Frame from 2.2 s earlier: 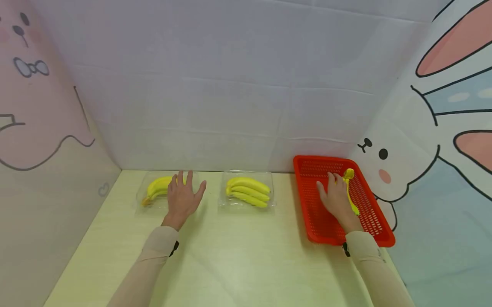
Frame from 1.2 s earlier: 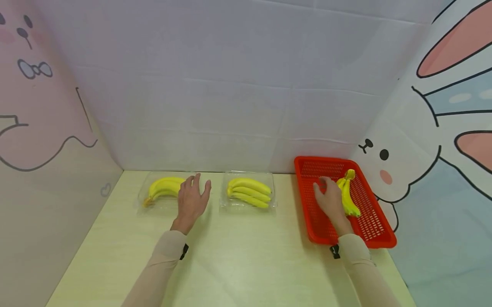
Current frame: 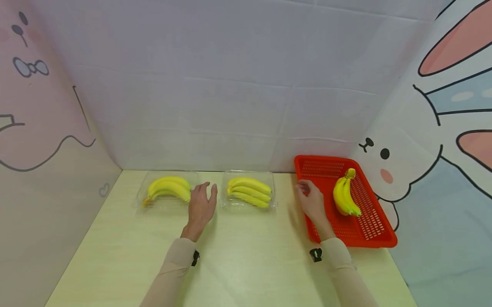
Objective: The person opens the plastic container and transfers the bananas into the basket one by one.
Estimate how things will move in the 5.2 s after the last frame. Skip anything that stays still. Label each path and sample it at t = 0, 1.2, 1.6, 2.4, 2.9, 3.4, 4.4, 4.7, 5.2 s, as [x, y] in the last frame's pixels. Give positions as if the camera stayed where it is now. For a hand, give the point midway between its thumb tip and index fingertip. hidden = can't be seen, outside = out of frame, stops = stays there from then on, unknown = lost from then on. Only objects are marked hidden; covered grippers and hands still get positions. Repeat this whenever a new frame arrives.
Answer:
left hand: [211, 184] [215, 191] [216, 195] [219, 201] [222, 203] [223, 204] [222, 207] [221, 208] [221, 211]
right hand: [297, 185] [283, 194] [280, 198] [276, 202] [274, 205] [273, 207] [273, 208] [273, 209] [273, 212]

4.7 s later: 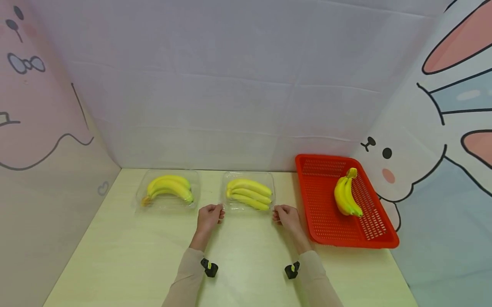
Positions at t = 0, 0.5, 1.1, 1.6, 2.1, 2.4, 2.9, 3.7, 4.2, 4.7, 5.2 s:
clear plastic clamshell container: [248, 193] [249, 196] [249, 199] [248, 201] [248, 204] [249, 206] [249, 210] [248, 216] [249, 218] stops
bunch of yellow bananas: [250, 194] [249, 196] [249, 199] [250, 201] [250, 205] [249, 207] [249, 210] [250, 216] [250, 219] stops
left hand: [221, 207] [221, 211] [221, 214] [220, 217] [219, 221] [219, 224] [219, 228] [219, 234] [218, 238] stops
right hand: [273, 209] [274, 212] [274, 216] [274, 219] [274, 223] [275, 225] [275, 231] [276, 237] [277, 240] stops

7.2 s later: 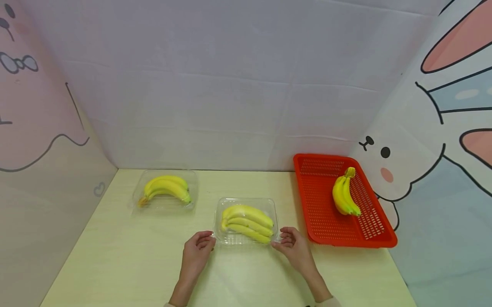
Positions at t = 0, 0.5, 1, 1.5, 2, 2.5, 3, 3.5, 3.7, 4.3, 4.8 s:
left hand: [213, 236] [213, 237] [214, 237] [213, 237] [213, 236] [213, 234] [212, 230] [209, 226] [210, 224] [210, 213] [213, 208]
right hand: [274, 238] [275, 239] [275, 242] [276, 242] [276, 238] [276, 239] [277, 237] [277, 234] [277, 233] [275, 226] [276, 219]

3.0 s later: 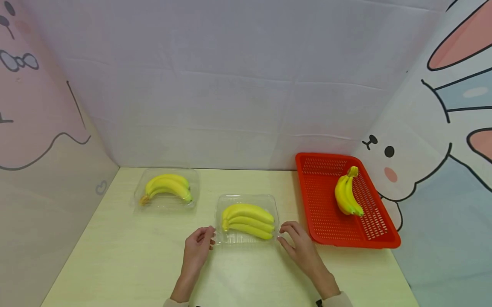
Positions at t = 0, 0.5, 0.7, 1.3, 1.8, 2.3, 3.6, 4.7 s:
left hand: [213, 230] [210, 225] [210, 223] [211, 212] [214, 207] stops
right hand: [278, 236] [279, 234] [279, 233] [277, 226] [278, 219] [279, 209] [280, 185] [278, 168]

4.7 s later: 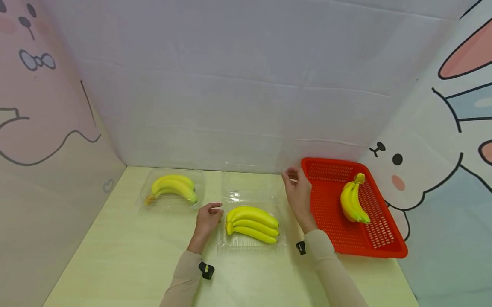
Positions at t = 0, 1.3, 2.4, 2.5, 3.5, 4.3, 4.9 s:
right hand: [284, 172] [279, 175] [278, 183] [277, 184] [274, 190] [267, 190] [257, 195]

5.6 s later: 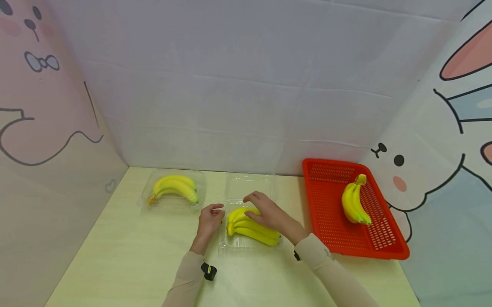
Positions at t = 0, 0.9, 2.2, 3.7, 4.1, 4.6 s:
right hand: [243, 209] [234, 224] [226, 233] [237, 222] [244, 218] [248, 216]

